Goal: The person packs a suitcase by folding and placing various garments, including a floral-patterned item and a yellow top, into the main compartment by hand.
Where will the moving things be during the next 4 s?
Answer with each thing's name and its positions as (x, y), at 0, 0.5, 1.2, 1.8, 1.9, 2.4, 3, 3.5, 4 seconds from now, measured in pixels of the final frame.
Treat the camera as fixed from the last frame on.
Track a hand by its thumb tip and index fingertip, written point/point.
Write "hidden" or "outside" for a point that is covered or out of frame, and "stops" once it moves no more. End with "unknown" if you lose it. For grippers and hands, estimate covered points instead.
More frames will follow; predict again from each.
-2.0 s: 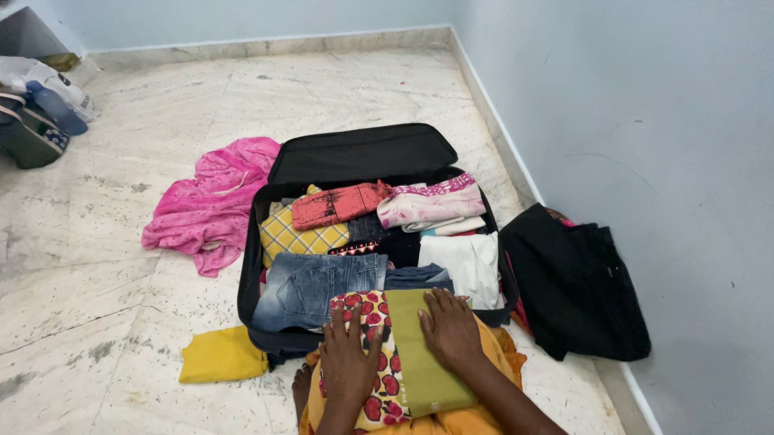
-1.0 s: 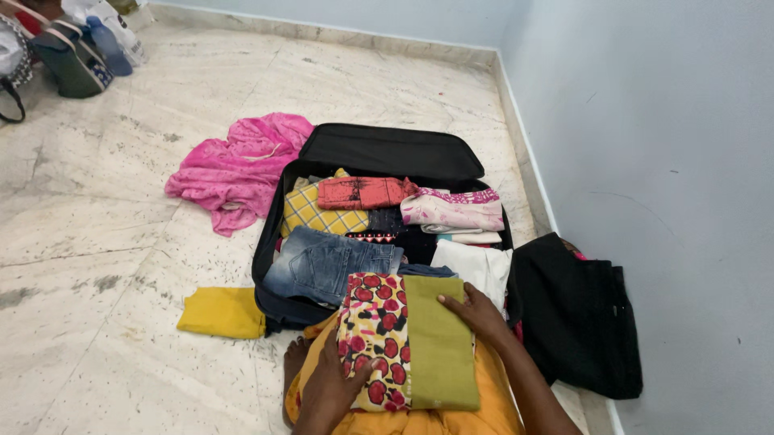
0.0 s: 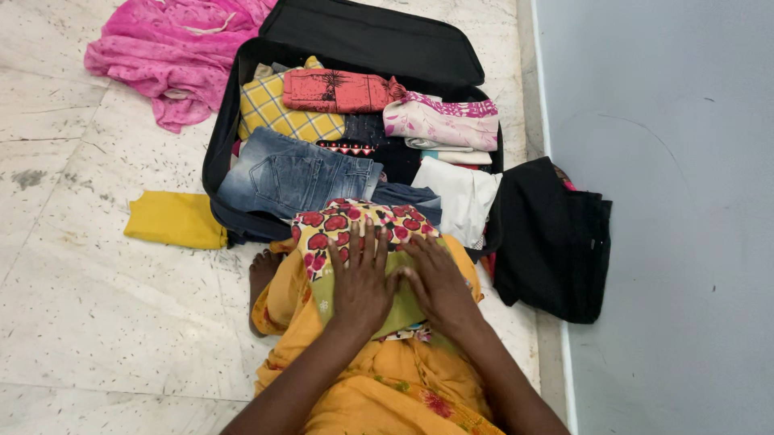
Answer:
green and red floral-patterned cloth: (377, 266) (376, 262) (407, 260) (465, 284) (452, 293) (550, 307) (401, 267) (393, 266) (383, 272)
left hand: (400, 265)/(383, 227) (340, 225)/(322, 205) (413, 254)/(403, 205) (408, 237)/(403, 215) (413, 258)/(402, 232) (505, 387)/(541, 325) (354, 231)/(337, 198) (332, 238)/(328, 207) (447, 321)/(433, 259)
right hand: (406, 273)/(405, 245) (402, 246)/(428, 219) (429, 270)/(452, 223) (508, 298)/(507, 283) (486, 306)/(493, 293) (524, 277)/(510, 266) (447, 259)/(450, 241) (442, 264)/(465, 239) (489, 257)/(479, 250)

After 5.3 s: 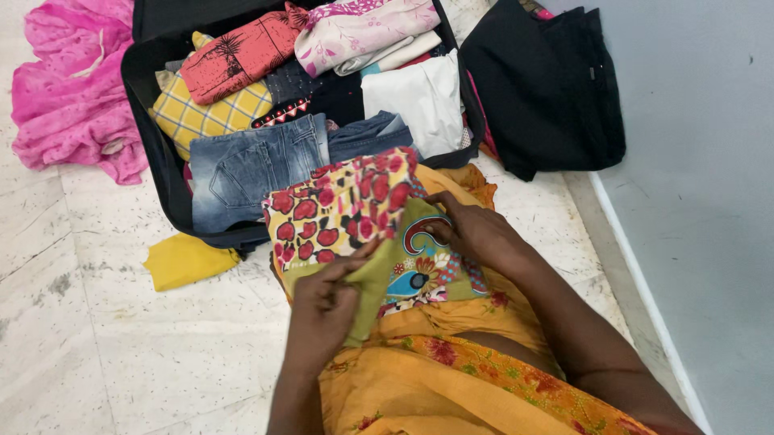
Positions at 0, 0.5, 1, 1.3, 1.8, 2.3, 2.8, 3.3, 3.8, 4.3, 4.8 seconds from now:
left hand: (353, 292)/(368, 267) (412, 293)/(410, 249) (397, 252)/(383, 216) (363, 232)/(341, 197) (352, 235)/(320, 202) (342, 226)/(319, 197) (376, 240)/(345, 203) (341, 226)/(318, 198) (363, 236)/(326, 202) (345, 227)/(320, 197) (311, 228)/(269, 205)
right hand: (424, 225)/(430, 197) (437, 192)/(436, 169) (381, 238)/(382, 200) (394, 201)/(403, 161) (398, 210)/(397, 169) (388, 201)/(400, 159) (379, 229)/(381, 186) (385, 198)/(394, 161) (391, 208)/(394, 169) (382, 208)/(386, 168) (413, 184)/(421, 149)

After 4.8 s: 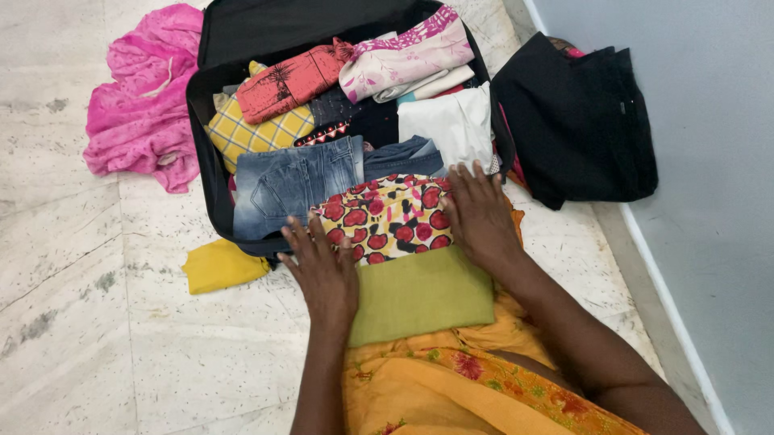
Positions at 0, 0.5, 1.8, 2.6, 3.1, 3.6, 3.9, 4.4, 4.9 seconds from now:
green and red floral-patterned cloth: (405, 257) (406, 259) (408, 260) (406, 249) (396, 272) (398, 272) (397, 273) (396, 270) (381, 271)
left hand: (348, 239)/(312, 216) (393, 247)/(373, 216) (390, 245)/(371, 216) (335, 224)/(341, 215) (306, 307)/(324, 295) (422, 272)/(397, 235) (417, 271)/(393, 236) (453, 297)/(401, 247) (311, 282)/(313, 270)
right hand: (445, 203)/(455, 171) (405, 240)/(409, 202) (412, 233)/(419, 195) (447, 213)/(452, 177) (501, 258)/(464, 250) (414, 262)/(404, 229) (465, 223)/(489, 229) (433, 248)/(450, 234) (430, 214)/(421, 200)

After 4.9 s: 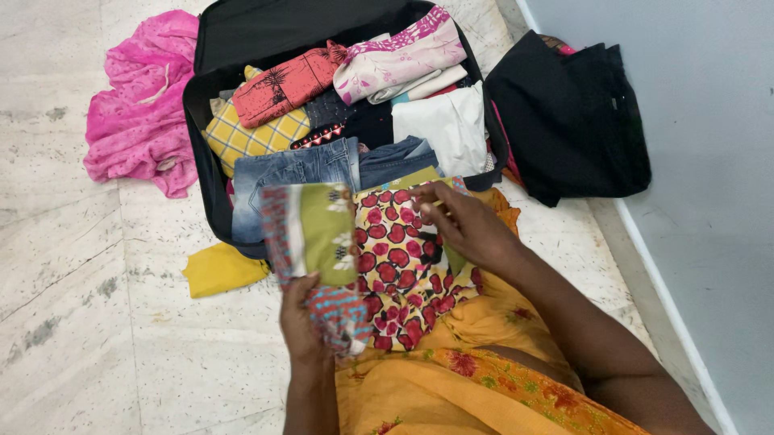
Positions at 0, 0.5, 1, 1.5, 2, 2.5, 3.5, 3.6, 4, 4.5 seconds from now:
green and red floral-patterned cloth: (375, 266) (390, 259) (395, 258) (398, 260) stops
left hand: (306, 279)/(308, 266) (466, 272)/(411, 226) (407, 247)/(386, 216) (372, 235)/(352, 207) (353, 238)/(318, 214) (394, 246)/(375, 215) (408, 259)/(387, 226) (400, 250)/(381, 218) (368, 229)/(350, 203) (362, 248)/(327, 222)
right hand: (422, 209)/(414, 195) (462, 192)/(445, 182) (410, 247)/(406, 209) (407, 223)/(416, 185) (442, 199)/(456, 166) (408, 227)/(414, 189) (399, 254)/(400, 213) (402, 242)/(404, 204) (424, 196)/(427, 174) (425, 229)/(434, 189)

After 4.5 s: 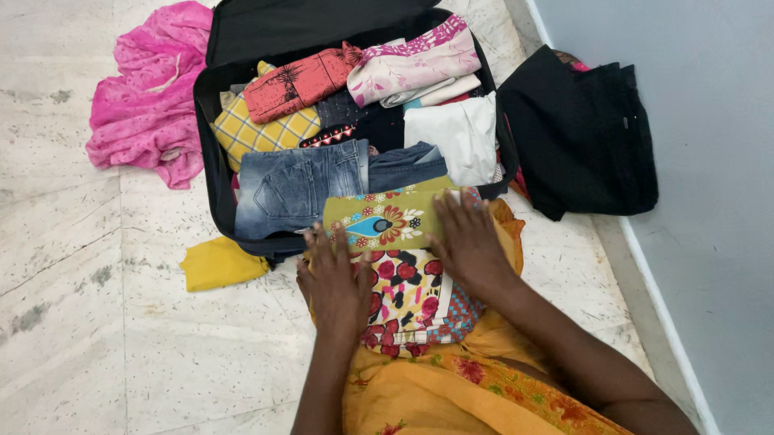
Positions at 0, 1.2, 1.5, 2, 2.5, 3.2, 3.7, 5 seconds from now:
left hand: (367, 254)/(333, 227) (341, 246)/(319, 230) (387, 260)/(355, 226) (385, 252)/(367, 219) (355, 237)/(333, 216) (344, 257)/(312, 242) (419, 282)/(401, 244) (337, 253)/(320, 237)
right hand: (431, 239)/(442, 200) (465, 205)/(480, 184) (416, 265)/(426, 216) (418, 231)/(419, 200) (453, 189)/(447, 182) (475, 202)/(481, 180) (411, 267)/(414, 226) (467, 199)/(472, 183)

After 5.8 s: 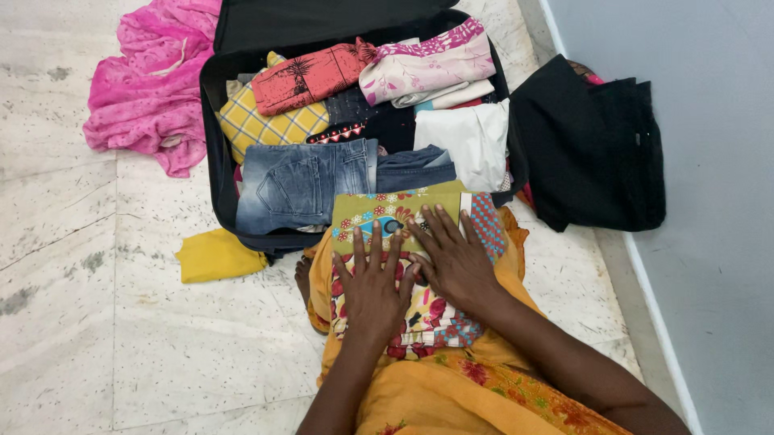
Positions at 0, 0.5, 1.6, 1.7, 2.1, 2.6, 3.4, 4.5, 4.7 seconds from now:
left hand: (415, 267)/(396, 232) (386, 239)/(363, 207) (411, 269)/(393, 233) (404, 266)/(387, 228) (384, 241)/(359, 211) (345, 240)/(329, 225) (401, 258)/(382, 222) (366, 260)/(328, 235) (422, 280)/(393, 240)
right hand: (414, 258)/(412, 220) (438, 206)/(439, 182) (418, 256)/(415, 219) (421, 247)/(419, 213) (436, 210)/(438, 183) (480, 197)/(473, 189) (416, 256)/(414, 222) (462, 226)/(488, 187) (422, 275)/(426, 230)

